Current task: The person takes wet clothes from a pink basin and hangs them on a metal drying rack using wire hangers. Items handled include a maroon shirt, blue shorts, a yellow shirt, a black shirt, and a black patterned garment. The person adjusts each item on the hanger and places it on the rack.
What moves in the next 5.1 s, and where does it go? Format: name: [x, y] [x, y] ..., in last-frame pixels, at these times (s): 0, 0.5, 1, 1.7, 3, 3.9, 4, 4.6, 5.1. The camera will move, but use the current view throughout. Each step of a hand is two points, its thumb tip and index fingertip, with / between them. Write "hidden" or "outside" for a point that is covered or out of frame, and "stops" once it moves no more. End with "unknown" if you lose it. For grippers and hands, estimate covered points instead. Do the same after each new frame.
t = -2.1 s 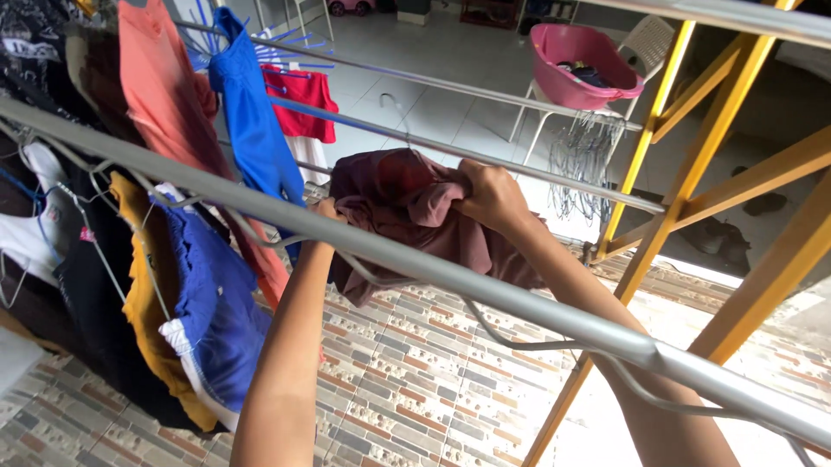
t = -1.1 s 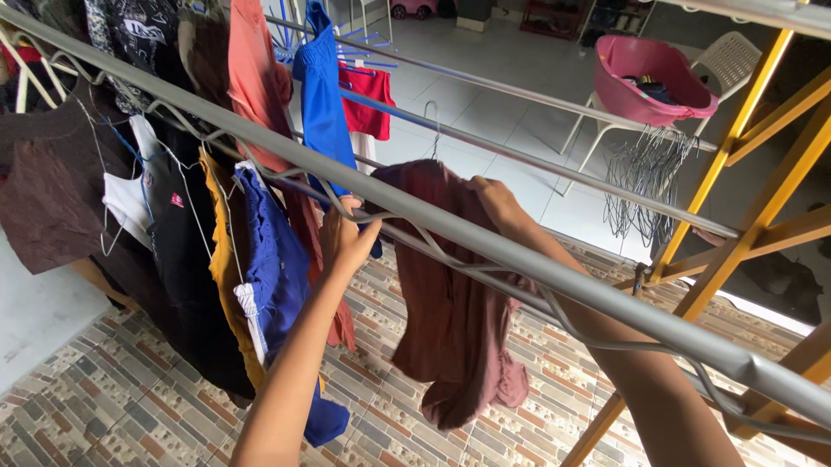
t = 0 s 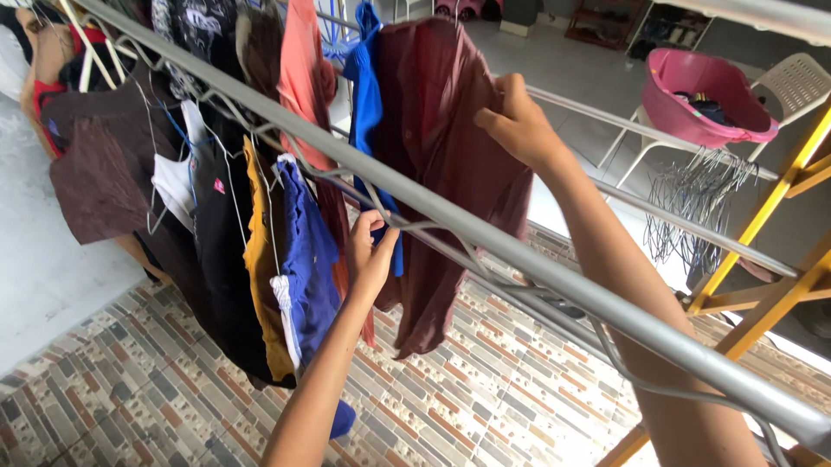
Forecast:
maroon shirt on wire hanger: [448, 169] [450, 161] [437, 154] [437, 154] hidden hidden hidden hidden hidden
left hand: [395, 227]/[387, 216] [397, 235]/[392, 224] [393, 235]/[391, 227] [570, 344]/[574, 343] outside outside outside outside outside
right hand: [483, 116]/[494, 97] [503, 143]/[526, 111] [481, 191]/[498, 172] [628, 361]/[641, 343] outside outside outside outside outside

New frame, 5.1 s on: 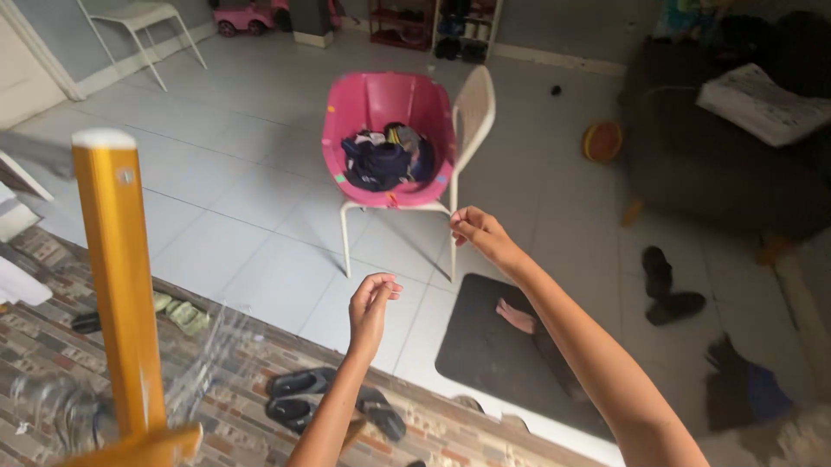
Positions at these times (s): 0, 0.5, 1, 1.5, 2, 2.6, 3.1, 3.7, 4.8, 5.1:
black shirt with white stripe: hidden hidden hidden hidden hidden [413, 150] [413, 150] [413, 150] [425, 115] [434, 75]
left hand: [387, 284]/[393, 278] [372, 116]/[375, 113] [370, 74]/[374, 73] [360, 58]/[366, 64] [385, 50]/[390, 53] [400, 79]/[403, 84] [406, 79]/[408, 83] [412, 104]/[412, 108] [438, 60]/[436, 75] [447, 14]/[447, 19]
right hand: [453, 225]/[451, 226] [433, 100]/[433, 106] [411, 66]/[410, 72] [397, 65]/[397, 74] [427, 57]/[429, 64] [437, 88]/[437, 95] [438, 86]/[438, 91] [430, 102]/[430, 105] [440, 67]/[441, 70] [436, 50]/[437, 52]

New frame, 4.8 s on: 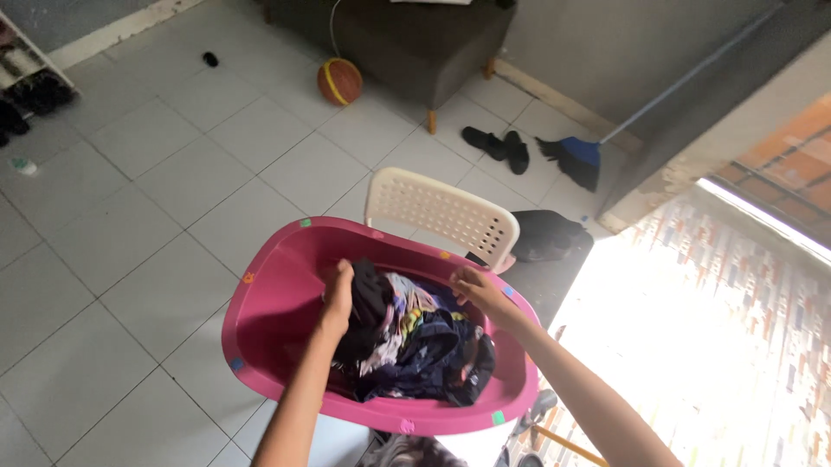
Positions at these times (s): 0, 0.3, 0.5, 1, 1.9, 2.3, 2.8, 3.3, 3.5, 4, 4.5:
black shirt with white stripe: [364, 309] [378, 285] [383, 296] [402, 254] [590, 359] outside outside outside outside outside outside
left hand: [351, 263]/[352, 273] [370, 218]/[380, 225] [381, 209]/[393, 208] [337, 110]/[348, 106] [695, 311]/[713, 323] outside outside outside outside outside outside
right hand: [451, 285]/[448, 283] [474, 294]/[469, 291] [474, 302]/[467, 298] [432, 231]/[433, 221] [754, 437]/[752, 417] outside outside outside outside outside outside

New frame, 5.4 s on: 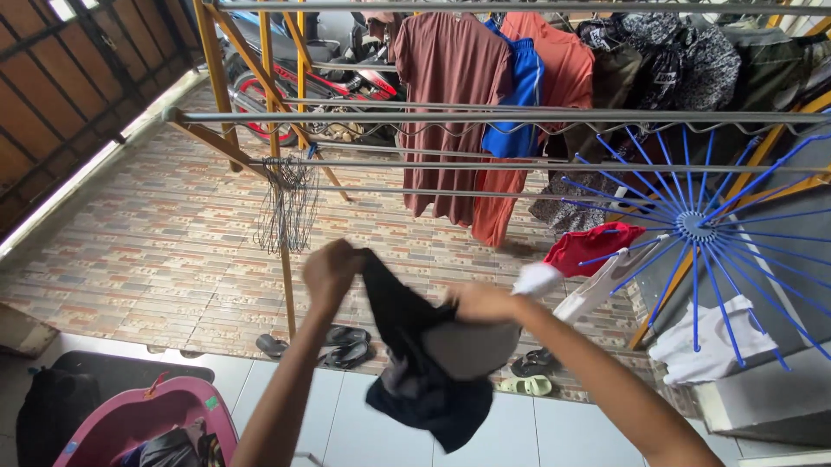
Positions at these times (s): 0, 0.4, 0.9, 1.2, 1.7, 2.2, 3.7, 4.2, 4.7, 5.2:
black shirt with white stripe: [428, 363] [389, 308] [385, 321] [365, 329] [304, 299] [302, 290] [338, 308] [367, 299] [339, 167] [377, 193]
wire hanger: hidden hidden hidden hidden hidden [292, 172] [392, 185] [390, 197] [345, 82] [339, 62]
left hand: [366, 260]/[357, 254] [340, 269]/[337, 270] [325, 267]/[319, 274] [296, 251]/[301, 256] [277, 238]/[282, 241] [266, 232]/[269, 234] [314, 232]/[310, 234] [383, 225]/[379, 212] [336, 240]/[323, 232] [373, 244]/[358, 250]
right hand: [465, 297]/[454, 286] [461, 286]/[456, 283] [415, 254]/[420, 262] [369, 241]/[375, 246] [322, 200]/[324, 200] [314, 186]/[322, 186] [406, 213]/[425, 227] [389, 210]/[398, 233] [364, 97]/[369, 128] [359, 77]/[355, 100]

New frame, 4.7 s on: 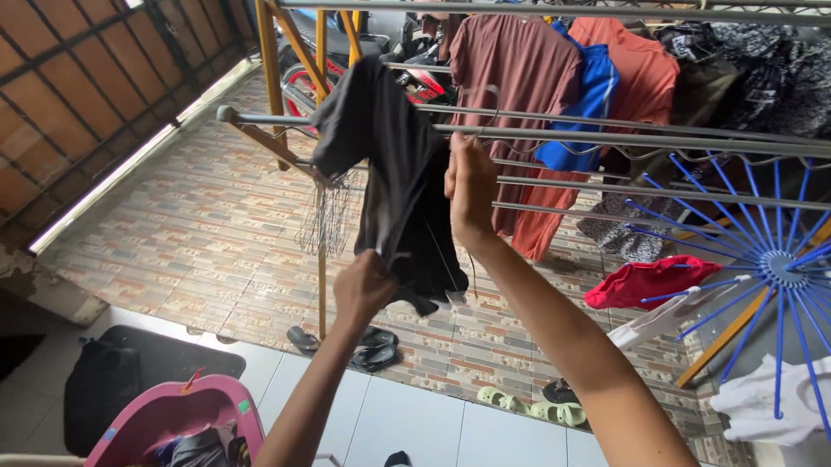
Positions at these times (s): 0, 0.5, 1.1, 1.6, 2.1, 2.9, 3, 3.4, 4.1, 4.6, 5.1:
black shirt with white stripe: [396, 188] [436, 218] [460, 294] [430, 276] [494, 266] [476, 250] stops
wire hanger: [465, 145] [443, 107] [481, 185] [529, 186] [513, 168] [482, 158] [482, 158] hidden hidden hidden hidden
left hand: [395, 278]/[382, 268] [440, 292]/[422, 296] [366, 254]/[355, 230] [346, 237]/[342, 220] [377, 254]/[379, 246] [374, 279]/[375, 271] [367, 286]/[367, 278] [292, 367]/[289, 356] outside outside outside
right hand: [453, 135]/[454, 170] [444, 108]/[435, 132] [478, 177]/[482, 194] [528, 193]/[527, 191] [516, 159]/[520, 166] [492, 186]/[494, 177] [470, 201]/[472, 192] [378, 270]/[377, 263] [223, 436]/[227, 427] outside outside

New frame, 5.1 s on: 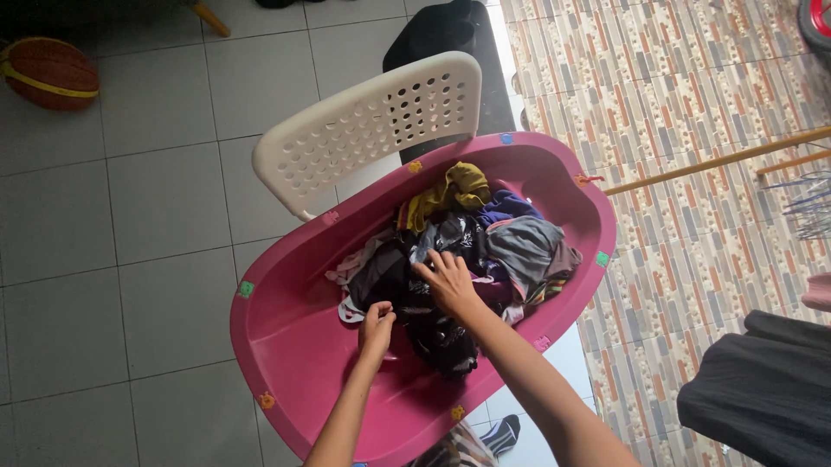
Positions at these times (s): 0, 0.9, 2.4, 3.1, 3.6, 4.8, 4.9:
black patterned shorts: [444, 292] [565, 266] outside outside outside outside outside
left hand: [392, 316]/[390, 306] [446, 287]/[451, 281] outside outside outside outside outside
right hand: [433, 280]/[420, 266] [764, 206]/[704, 174] outside outside unknown

